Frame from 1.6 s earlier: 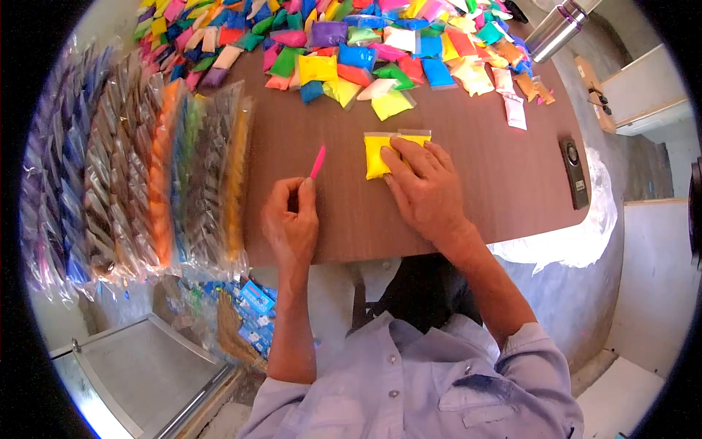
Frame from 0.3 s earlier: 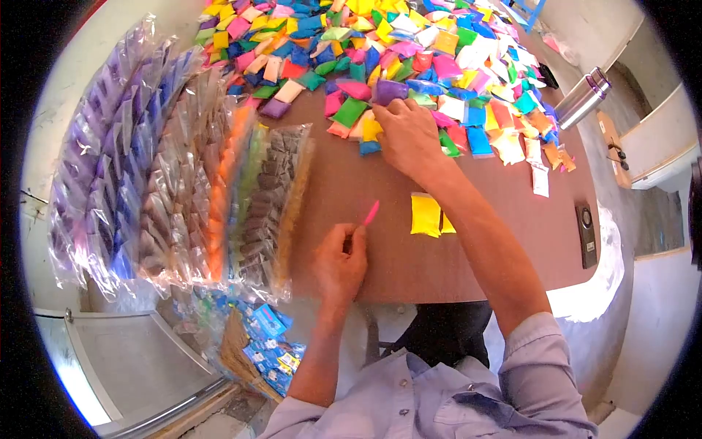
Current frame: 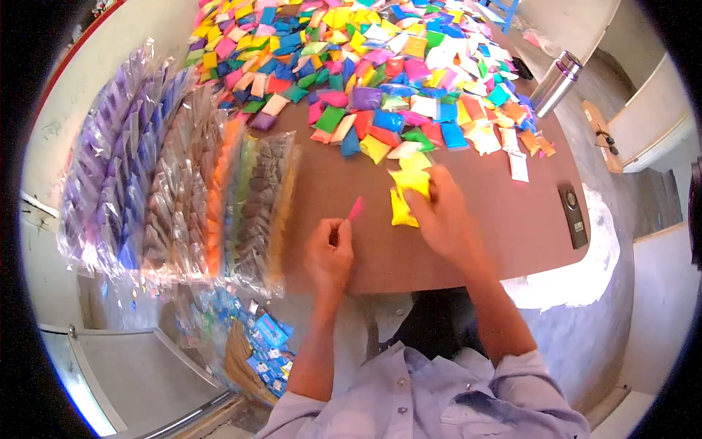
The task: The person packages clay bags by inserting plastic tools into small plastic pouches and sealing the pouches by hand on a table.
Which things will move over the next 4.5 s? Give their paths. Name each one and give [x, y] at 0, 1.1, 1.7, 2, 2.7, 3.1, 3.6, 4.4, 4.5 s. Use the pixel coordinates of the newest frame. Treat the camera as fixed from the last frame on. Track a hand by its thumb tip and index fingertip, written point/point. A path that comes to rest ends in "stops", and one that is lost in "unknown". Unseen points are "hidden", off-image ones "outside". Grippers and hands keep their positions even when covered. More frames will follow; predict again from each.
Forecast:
yellow clay pouch: [411, 182] [487, 246] [477, 252] [474, 256] [473, 265] [473, 258] [477, 254] stops
left hand: [347, 223]/[344, 226] [477, 250]/[468, 243] [473, 252]/[464, 262] [469, 246]/[461, 257] [471, 247]/[464, 259] [477, 253]/[472, 256] [481, 253]/[469, 262] stops
right hand: [408, 194]/[415, 176] [491, 246]/[481, 236] [487, 245]/[476, 246] [488, 248]/[477, 247] [483, 248]/[475, 247] [486, 245]/[479, 246] stops

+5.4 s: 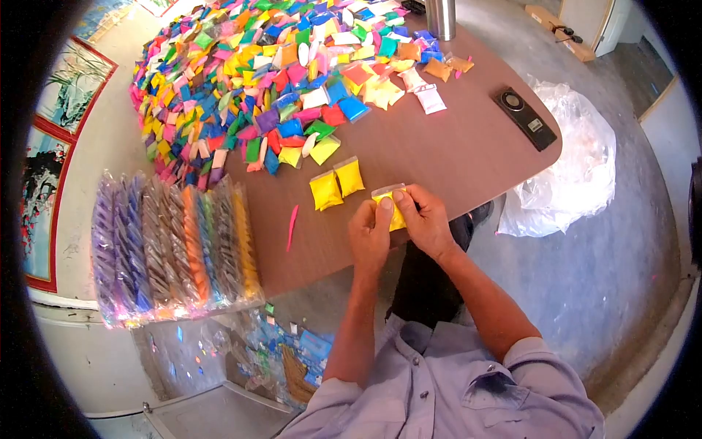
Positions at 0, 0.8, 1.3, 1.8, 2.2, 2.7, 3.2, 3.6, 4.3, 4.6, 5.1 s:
yellow clay pouch: [392, 207] [389, 215] [412, 164] [460, 131] [458, 133] [457, 137] [462, 137] [455, 127] [457, 126] [456, 131] [455, 134]
left hand: [384, 199]/[387, 217] [376, 201]/[381, 211] [416, 172]/[409, 165] [456, 134]/[453, 130] [454, 129]/[453, 132] [453, 127]/[453, 131] [457, 133]/[456, 135] [454, 132]/[449, 137] stops
right hand: [397, 195]/[397, 200] [395, 197]/[394, 197] [428, 157]/[428, 149] [464, 125]/[460, 121] [463, 125]/[457, 123] [462, 126]/[456, 126] [470, 123]/[463, 123] [464, 124]/[457, 130] stops

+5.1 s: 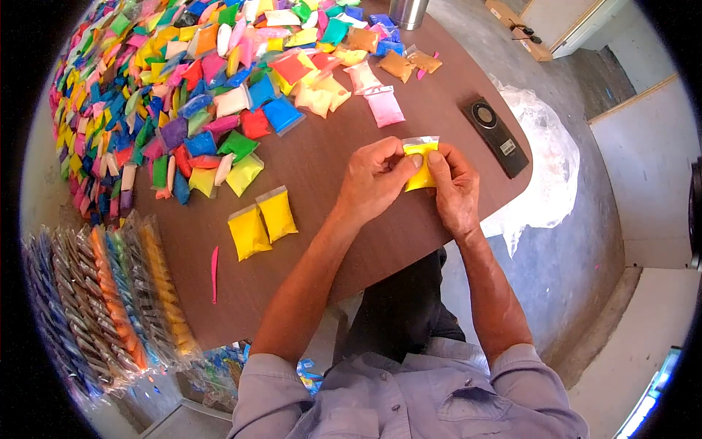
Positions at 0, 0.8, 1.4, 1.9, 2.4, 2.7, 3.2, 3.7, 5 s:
yellow clay pouch: [420, 164] [428, 169] [427, 153] [422, 150] [418, 155] [418, 158] [421, 166] [429, 173] [383, 282]
left hand: [418, 159]/[411, 164] [423, 166]/[418, 168] [421, 163]/[415, 163] [421, 166]/[419, 158] [417, 156]/[414, 154] [412, 157]/[411, 157] [409, 160]/[408, 163] [408, 158]/[406, 159] [368, 273]/[366, 266]
right hand: [430, 154]/[421, 152] [440, 151]/[430, 149] [436, 152]/[425, 151] [432, 156]/[423, 151] [428, 158]/[423, 150] [424, 158]/[420, 153] [422, 158]/[418, 156] [426, 161]/[418, 161] [384, 263]/[375, 257]

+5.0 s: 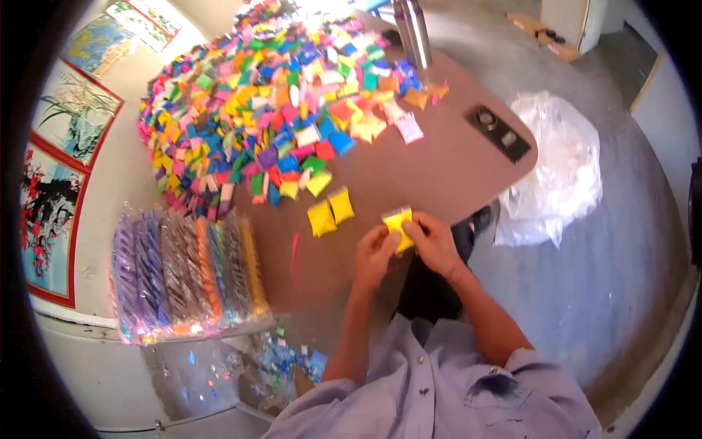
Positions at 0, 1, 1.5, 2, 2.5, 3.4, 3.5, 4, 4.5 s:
yellow clay pouch: [399, 229] [404, 241] [407, 242] [405, 227] [399, 208] stops
left hand: [396, 234]/[398, 233] [394, 233]/[396, 232] [394, 234]/[396, 232] [372, 233]/[374, 232] [310, 251]/[308, 250] [319, 249]/[312, 247] stops
right hand: [406, 225]/[403, 225] [408, 239]/[407, 234] [408, 235]/[407, 231] [406, 213]/[408, 210] [422, 190]/[422, 180] [263, 272]/[307, 269] [308, 318]/[366, 278] [288, 318]/[273, 312] [403, 239]/[400, 203]

